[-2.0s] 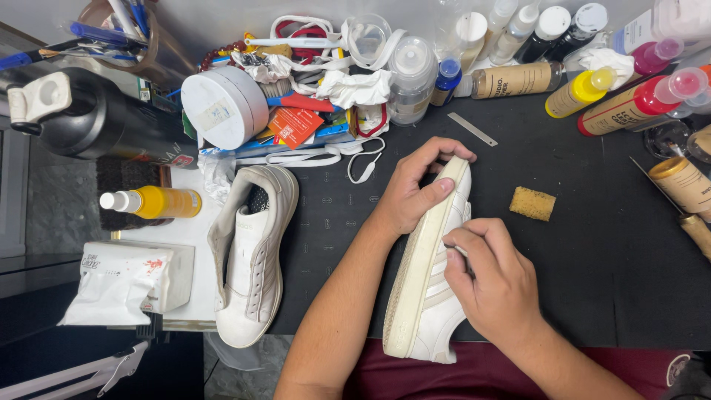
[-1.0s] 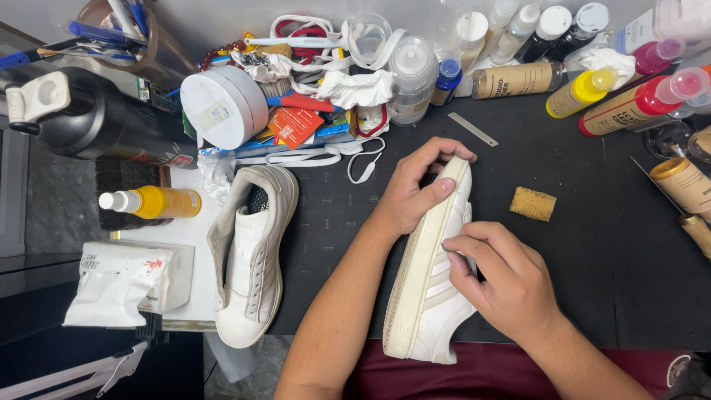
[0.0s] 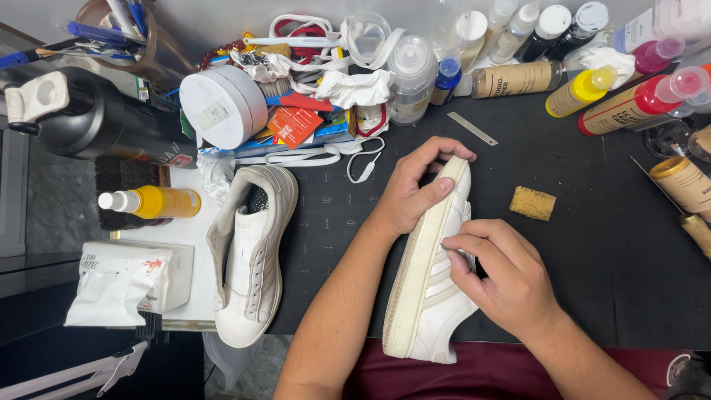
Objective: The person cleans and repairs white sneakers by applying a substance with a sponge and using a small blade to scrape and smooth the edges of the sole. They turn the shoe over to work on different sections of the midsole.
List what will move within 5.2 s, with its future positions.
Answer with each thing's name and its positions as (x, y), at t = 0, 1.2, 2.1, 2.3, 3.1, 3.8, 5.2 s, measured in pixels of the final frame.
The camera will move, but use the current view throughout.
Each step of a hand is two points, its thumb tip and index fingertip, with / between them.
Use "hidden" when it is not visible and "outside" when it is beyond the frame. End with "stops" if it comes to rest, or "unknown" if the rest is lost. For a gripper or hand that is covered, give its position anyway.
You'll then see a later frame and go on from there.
right hand: (450, 253)/(452, 241) (450, 253)/(452, 242) (451, 252)/(453, 242) (451, 253)/(453, 243) (450, 253)/(448, 240) (467, 244)/(462, 234) (457, 246)/(455, 233)

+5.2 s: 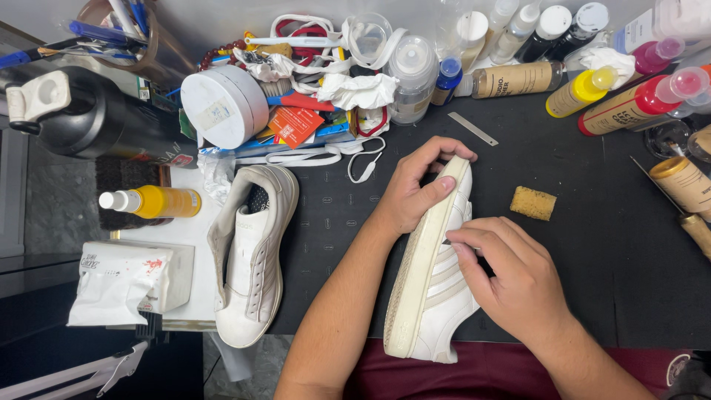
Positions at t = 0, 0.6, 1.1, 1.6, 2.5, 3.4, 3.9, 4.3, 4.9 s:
white sneaker with beige stripes: (433, 263) (434, 263) (434, 263) (444, 255) (466, 253) (463, 252) (458, 232) (460, 234) (463, 228)
small blade with white handle: (462, 243) (463, 245) (475, 243) (521, 241) (511, 261) (505, 258) (598, 222) stops
yellow-brown sponge block: (533, 202) (533, 202) (533, 202) (533, 202) (533, 202) (533, 202) (533, 202) (546, 214) (511, 220)
right hand: (458, 246)/(455, 233) (455, 249)/(455, 236) (464, 248)/(465, 234) (508, 245)/(511, 231) (505, 272)/(501, 250) (498, 268)/(496, 251) (572, 222)/(581, 209) (540, 229)/(540, 203) (491, 241)/(510, 218)

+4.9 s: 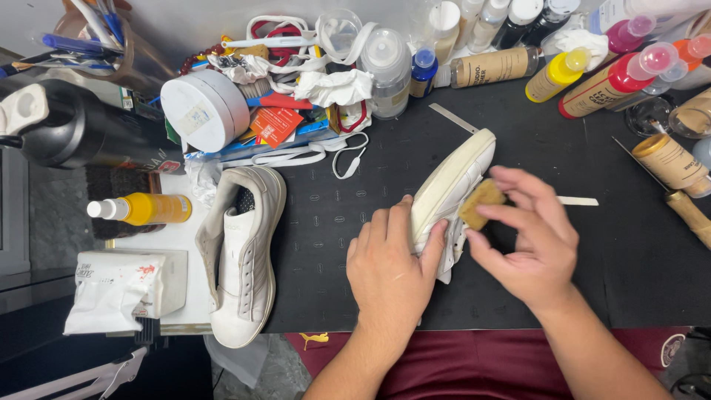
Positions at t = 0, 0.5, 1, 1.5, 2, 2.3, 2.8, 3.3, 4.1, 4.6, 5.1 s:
yellow-brown sponge block: (481, 204) (452, 213) (457, 209) (469, 195) (450, 218) (454, 214) (461, 207) (458, 208) (481, 197) (481, 194) (474, 206)
left hand: (442, 225)/(408, 197) (437, 228)/(407, 193) (436, 236)/(406, 193) (436, 237)/(407, 192) (428, 244)/(406, 191) (431, 242)/(409, 189) stops
right hand: (469, 228)/(483, 203) (445, 233)/(450, 214) (449, 232)/(454, 213) (450, 228)/(455, 211) (443, 239)/(445, 223) (446, 234)/(447, 219) (448, 235)/(448, 220) (445, 234)/(449, 220) (464, 224)/(473, 207) (460, 226)/(464, 212) (454, 233)/(458, 220)

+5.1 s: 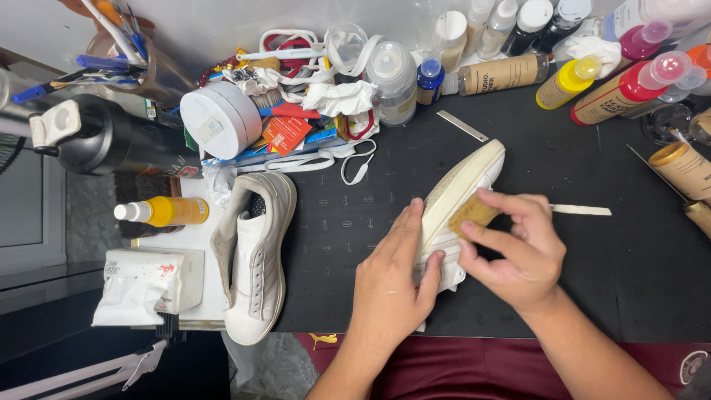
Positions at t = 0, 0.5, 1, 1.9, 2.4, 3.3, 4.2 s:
yellow-brown sponge block: (474, 216) (455, 229) (450, 235) (450, 236) (459, 232) (446, 241) (460, 230)
left hand: (436, 254)/(413, 198) (435, 254)/(410, 197) (430, 255)/(407, 196) (427, 257)/(411, 198) (424, 259)/(410, 197) (419, 262)/(409, 197) (437, 251)/(414, 197)
right hand: (459, 240)/(462, 228) (446, 249)/(451, 237) (444, 253)/(445, 241) (446, 255)/(448, 244) (449, 252)/(452, 242) (434, 264)/(437, 253) (448, 246)/(466, 222)

